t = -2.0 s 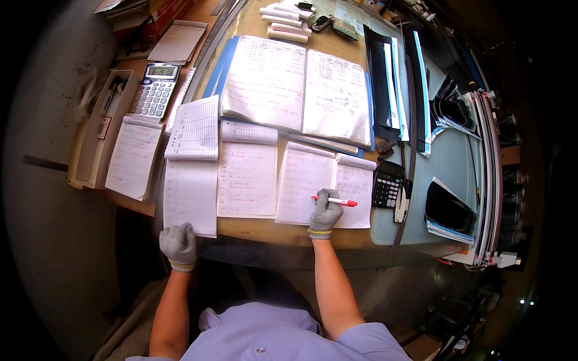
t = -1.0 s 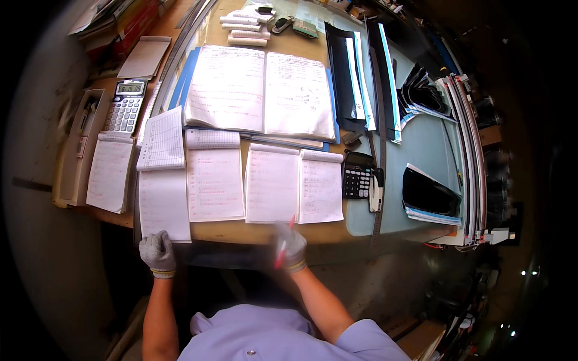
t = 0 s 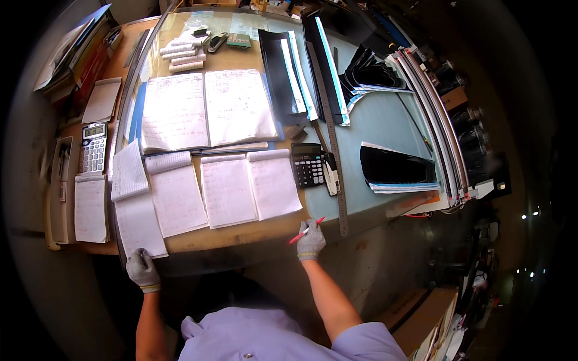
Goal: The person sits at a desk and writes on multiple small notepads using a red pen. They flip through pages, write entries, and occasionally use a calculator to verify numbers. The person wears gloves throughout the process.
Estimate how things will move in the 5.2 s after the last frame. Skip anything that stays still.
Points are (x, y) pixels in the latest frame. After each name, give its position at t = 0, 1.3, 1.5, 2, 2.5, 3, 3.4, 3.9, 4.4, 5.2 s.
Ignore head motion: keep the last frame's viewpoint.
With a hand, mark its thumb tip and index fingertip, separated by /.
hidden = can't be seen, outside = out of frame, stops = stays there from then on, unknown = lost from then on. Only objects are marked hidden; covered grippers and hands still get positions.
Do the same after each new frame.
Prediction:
red and white pen: (307, 230) (313, 227) (313, 227) (316, 225) (316, 226) (317, 225) (316, 225) (316, 225) (275, 206) (168, 233)
left hand: (144, 252)/(141, 251) (148, 252)/(147, 250) (149, 252)/(148, 251) (150, 252)/(149, 250) (150, 252)/(149, 251) (151, 252)/(149, 250) (150, 252)/(149, 251) (150, 253)/(149, 250) (144, 231)/(133, 216) (149, 228)/(139, 220)
right hand: (303, 222)/(307, 222) (309, 222)/(314, 221) (309, 221)/(314, 220) (312, 219)/(317, 218) (312, 220)/(317, 220) (313, 219)/(318, 219) (313, 220)/(317, 219) (313, 220)/(317, 220) (265, 199)/(266, 195) (163, 239)/(160, 232)

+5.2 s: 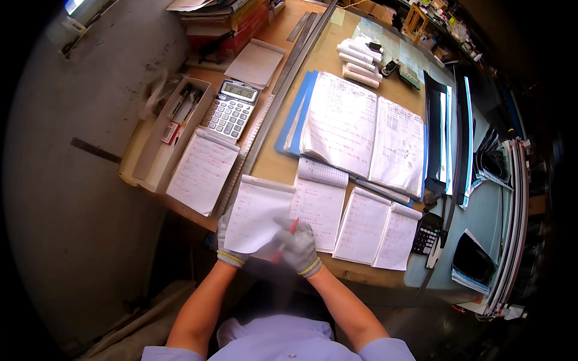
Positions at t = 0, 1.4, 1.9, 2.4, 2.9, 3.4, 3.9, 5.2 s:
red and white pen: (286, 240) (310, 196) (294, 219) (282, 238) (284, 246) (343, 265) (372, 256) (375, 238)
top-bound notepad with red writing: (259, 214) (264, 218) (263, 215) (260, 213) (260, 213) (250, 215) (245, 214) (242, 214)
left hand: (267, 226)/(259, 212) (255, 226)/(251, 209) (253, 226)/(251, 213) (252, 226)/(250, 214) (256, 221)/(252, 214) (246, 225)/(237, 213) (240, 226)/(229, 214) (237, 227)/(226, 214)
right hand: (277, 242)/(278, 236) (299, 193)/(304, 187) (285, 217)/(288, 210) (278, 239)/(276, 232) (280, 245)/(280, 240) (329, 256)/(337, 249) (365, 245)/(365, 242) (367, 227)/(369, 221)

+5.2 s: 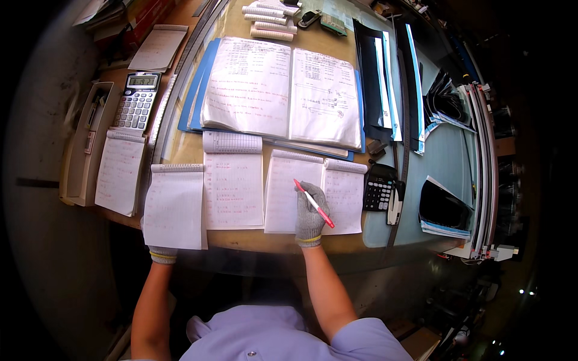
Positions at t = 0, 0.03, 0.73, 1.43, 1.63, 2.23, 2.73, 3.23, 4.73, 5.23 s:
red and white pen: (313, 203) (314, 199) (321, 207) (316, 223) (316, 223) (263, 242) (209, 246) (208, 245) (208, 226) (202, 235)
left hand: (173, 220)/(159, 210) (173, 220)/(159, 209) (170, 221)/(158, 210) (174, 220)/(160, 208) (174, 220)/(160, 208) (178, 216)/(172, 205) (180, 213)/(177, 207) (179, 213)/(175, 206) (179, 230)/(171, 212) (178, 228)/(172, 213)
right hand: (300, 192)/(302, 186) (300, 189)/(302, 183) (305, 197)/(304, 197) (300, 215)/(299, 216) (300, 215)/(300, 216) (252, 233)/(253, 217) (200, 242)/(197, 233) (198, 243)/(197, 234) (200, 222)/(195, 210) (195, 234)/(189, 221)

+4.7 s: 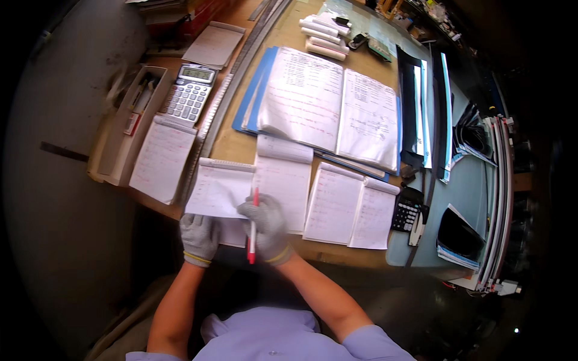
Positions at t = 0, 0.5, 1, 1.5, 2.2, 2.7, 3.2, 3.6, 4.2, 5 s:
red and white pen: (254, 226) (244, 234) (255, 234) (267, 198) (245, 246) (246, 246) (243, 244) stops
left hand: (215, 226)/(211, 207) (214, 224)/(210, 208) (216, 221)/(212, 209) (213, 225)/(212, 213) (220, 229)/(220, 221) (219, 227)/(218, 218) (213, 230)/(211, 218) stops
right hand: (245, 221)/(243, 209) (236, 232)/(233, 218) (246, 225)/(245, 215) (252, 189)/(256, 180) (239, 240)/(236, 232) (241, 241)/(238, 233) (237, 241)/(234, 231) stops

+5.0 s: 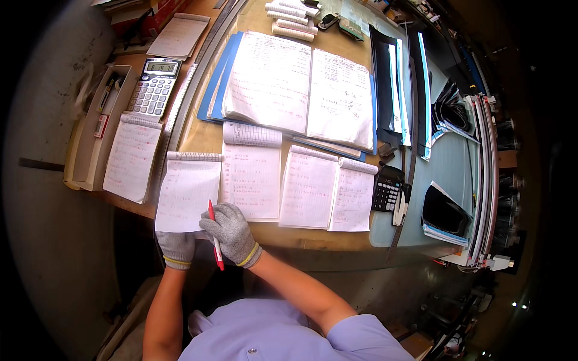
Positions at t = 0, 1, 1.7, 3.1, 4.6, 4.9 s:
red and white pen: (215, 235) (230, 206) (228, 215) (224, 237) (229, 223) (229, 223)
left hand: (188, 226)/(183, 210) (190, 225)/(188, 214) (191, 227)/(191, 216) (193, 228)/(194, 219) (188, 225)/(189, 214) (189, 226)/(190, 215)
right hand: (207, 232)/(206, 224) (218, 197)/(213, 187) (213, 210)/(212, 200) (214, 232)/(213, 225) (214, 217)/(214, 207) (214, 215)/(214, 206)

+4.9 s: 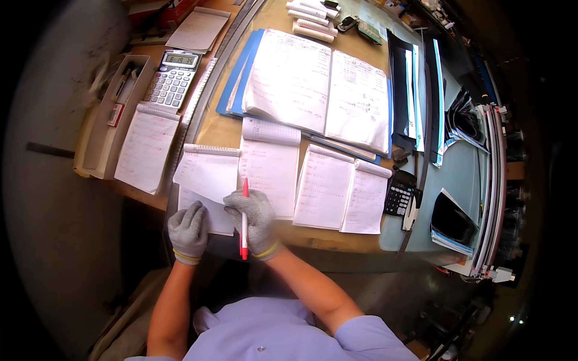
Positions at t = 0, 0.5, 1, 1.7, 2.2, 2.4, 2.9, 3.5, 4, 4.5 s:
red and white pen: (245, 218) (256, 206) (252, 214) (238, 228) (235, 231) (236, 229) (236, 228) (240, 227) (258, 204) (266, 200)
left hand: (202, 220)/(203, 208) (204, 226)/(205, 214) (211, 228)/(212, 218) (210, 228)/(211, 217) (209, 228)/(212, 214) (209, 227)/(212, 214) (210, 227)/(212, 214) (211, 226)/(211, 214) (212, 225)/(212, 217) (213, 230)/(212, 222)
right hand: (230, 210)/(231, 201) (237, 195)/(240, 188) (239, 206)/(237, 197) (232, 224)/(226, 214) (229, 225)/(225, 218) (228, 224)/(226, 218) (230, 223)/(229, 219) (230, 222)/(228, 215) (244, 195)/(245, 188) (250, 189)/(254, 182)

